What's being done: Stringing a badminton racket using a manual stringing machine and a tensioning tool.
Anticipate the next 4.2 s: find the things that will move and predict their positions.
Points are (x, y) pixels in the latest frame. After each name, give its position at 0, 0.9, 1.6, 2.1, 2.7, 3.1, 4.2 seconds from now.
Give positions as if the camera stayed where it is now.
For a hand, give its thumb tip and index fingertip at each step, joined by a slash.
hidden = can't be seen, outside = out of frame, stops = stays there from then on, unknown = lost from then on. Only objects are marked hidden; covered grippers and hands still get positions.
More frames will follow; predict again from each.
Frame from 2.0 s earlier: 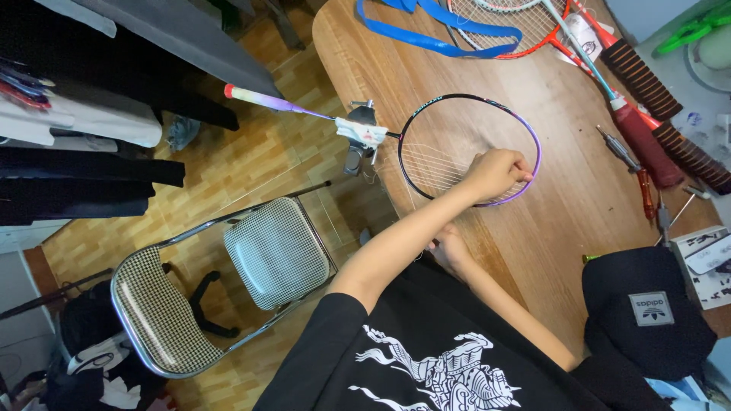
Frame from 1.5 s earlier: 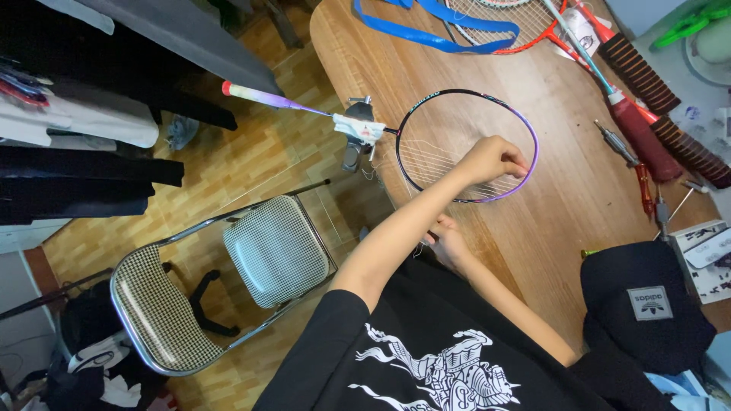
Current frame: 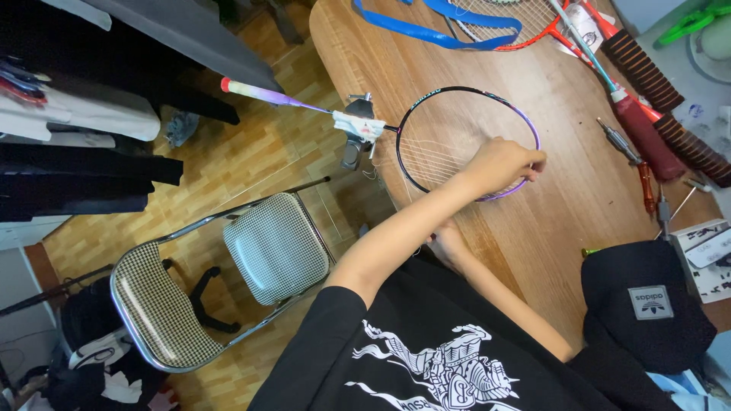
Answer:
white racket string: (443, 167) (510, 251) (411, 273) (369, 308) (400, 326) (380, 265) (446, 297)
left hand: (535, 173)/(541, 159) (483, 298)/(485, 308) (320, 310)/(310, 315) (143, 348)/(141, 356) (101, 362)/(111, 354) (335, 257)/(344, 258) (349, 255)/(355, 260)
right hand: (422, 220)/(423, 221) (530, 175)/(541, 156) (525, 176)/(511, 193) (630, 209)/(623, 213) (643, 274)/(633, 274) (451, 253)/(460, 248) unknown

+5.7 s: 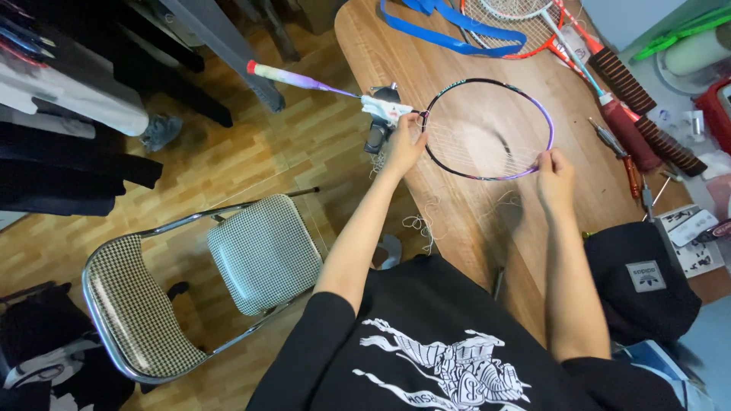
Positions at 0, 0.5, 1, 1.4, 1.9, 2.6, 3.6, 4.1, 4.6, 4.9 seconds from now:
white racket string: (423, 226) (371, 186) (389, 185) (476, 232) (491, 231) (481, 216) (510, 258) (494, 306) (439, 274) (382, 227)
left hand: (426, 132)/(416, 115) (293, 266)/(294, 265) (281, 274)/(282, 267) (394, 165)/(395, 150) (477, 197)/(487, 198) (479, 234)/(485, 246) (467, 295)/(467, 304) (319, 286)/(316, 283) (290, 266)/(293, 263) (325, 220)/(327, 218)
right hand: (544, 152)/(538, 162) (689, 246)/(709, 240) (706, 284)/(705, 278) (549, 152)/(540, 162) (621, 206)/(618, 215) (552, 166)/(563, 148) (595, 179)/(599, 191) unknown

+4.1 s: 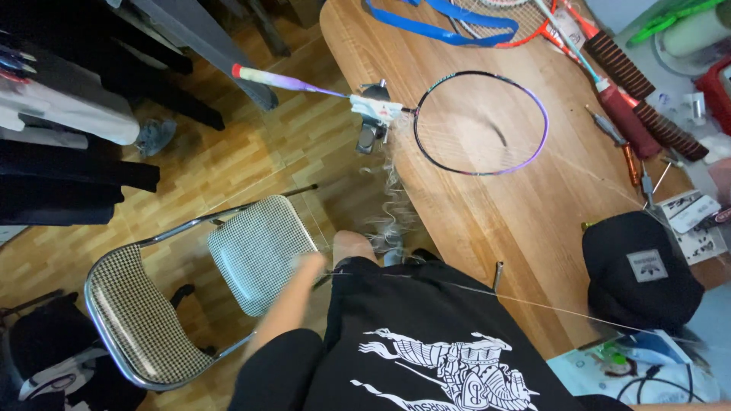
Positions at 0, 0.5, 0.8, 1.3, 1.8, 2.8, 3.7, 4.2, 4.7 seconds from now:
white racket string: (491, 293) (433, 265) (373, 220) (352, 193) (385, 250) (496, 205) (548, 199) (547, 295) (435, 256)
left hand: (315, 282)/(313, 279) (284, 264)/(288, 260) (315, 216)/(317, 215) (300, 215)/(297, 210) (269, 229)/(272, 237) (478, 218)/(484, 227) (486, 206)/(493, 214) (470, 270)/(471, 274) (407, 259)/(407, 266)

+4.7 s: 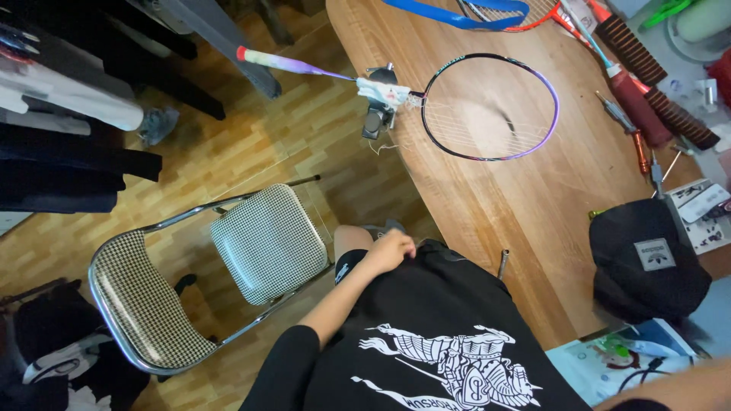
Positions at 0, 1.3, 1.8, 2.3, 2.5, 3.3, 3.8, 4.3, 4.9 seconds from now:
white racket string: (440, 249) (503, 192) (437, 199) (421, 206) (417, 213) (418, 207) (412, 203) (414, 194) (404, 140)
left hand: (411, 251)/(411, 259) (450, 245)/(459, 249) (376, 234)/(374, 239) (373, 234)/(368, 241) (376, 224)/(369, 228) (379, 162)/(382, 158) (358, 187)/(364, 180) (408, 119)/(401, 102) (400, 129)/(404, 128)

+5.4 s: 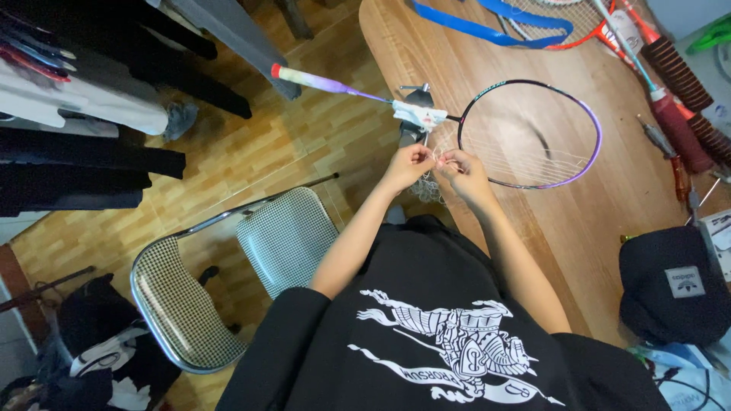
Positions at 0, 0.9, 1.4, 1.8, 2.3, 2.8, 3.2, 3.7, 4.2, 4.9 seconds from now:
white racket string: (435, 169) (427, 168) (424, 175) (423, 176) (419, 185) (429, 186) (428, 187) (424, 188) (432, 183) (421, 183)
left hand: (433, 160)/(433, 158) (419, 149)/(424, 155) (422, 158)/(424, 160) (422, 164)/(426, 164) (405, 161)/(410, 164) (428, 172)/(431, 168) (428, 171)/(429, 169) (397, 153)/(406, 158) (428, 176)/(433, 175) (393, 152)/(402, 150)
right hand: (439, 163)/(439, 161) (458, 169)/(454, 160) (432, 163)/(430, 163) (436, 163)/(434, 165) (439, 166)/(441, 181) (439, 173)/(436, 180) (437, 178)/(434, 182) (441, 187)/(442, 189) (437, 181)/(437, 179) (435, 197)/(435, 199)

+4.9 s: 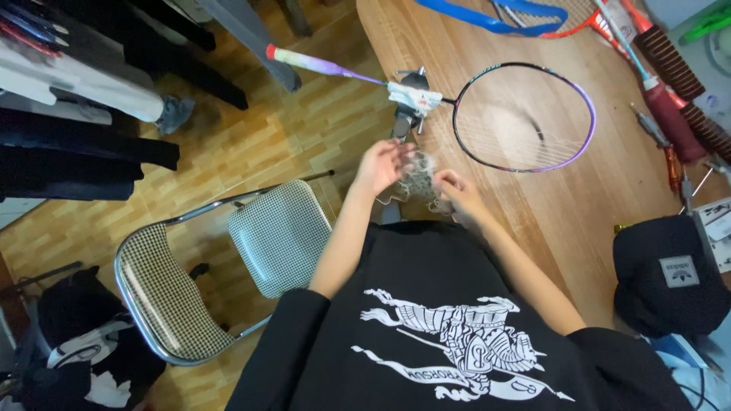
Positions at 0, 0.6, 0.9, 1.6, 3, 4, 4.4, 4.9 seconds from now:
white racket string: (419, 174) (422, 179) (407, 165) (437, 164) (363, 167) (503, 222) (461, 234) (465, 227)
left hand: (392, 143)/(401, 142) (417, 185)/(417, 186) (281, 200)/(283, 201) (423, 169)/(431, 157) unknown
right hand: (434, 186)/(433, 189) (434, 159)/(430, 167) (481, 133)/(486, 137) (468, 146)/(463, 147) (488, 135)/(473, 143) (549, 186)/(555, 182) (504, 221)/(497, 219) (488, 241)/(481, 232)

